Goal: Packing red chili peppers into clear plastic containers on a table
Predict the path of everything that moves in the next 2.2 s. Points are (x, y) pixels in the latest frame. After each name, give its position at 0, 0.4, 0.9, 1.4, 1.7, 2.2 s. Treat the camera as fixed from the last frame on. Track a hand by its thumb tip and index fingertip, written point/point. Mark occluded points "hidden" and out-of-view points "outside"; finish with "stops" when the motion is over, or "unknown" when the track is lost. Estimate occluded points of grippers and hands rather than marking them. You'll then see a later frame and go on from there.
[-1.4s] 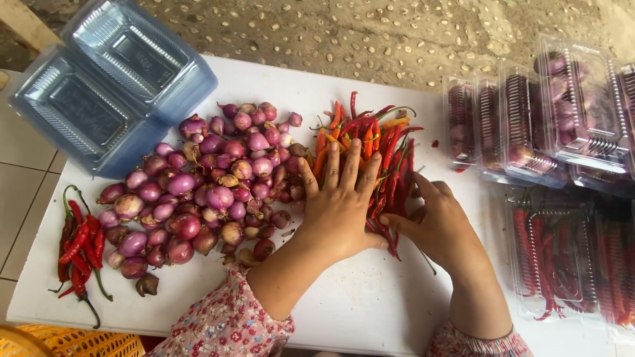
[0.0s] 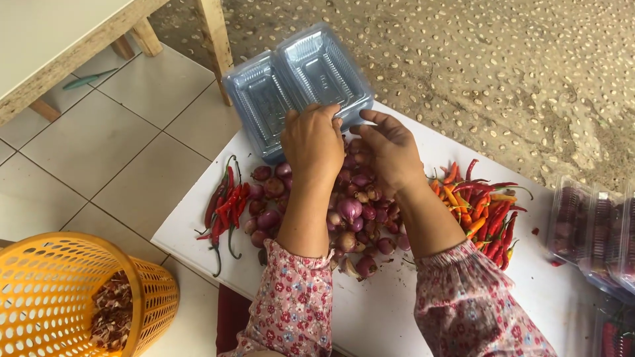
clear plastic clamshell container: (296, 87) (296, 85) (298, 87) (316, 81) (357, 81) (360, 95)
left hand: (337, 122)/(337, 112) (335, 118)/(336, 111) (336, 113)/(338, 106) (353, 103)/(355, 92) (399, 122)/(400, 105) (400, 137)/(409, 124)
right hand: (361, 130)/(361, 116) (356, 115)/(355, 109) (350, 114)/(354, 115) (384, 89)/(381, 95) (415, 106)/(419, 106) (418, 134)/(425, 117)

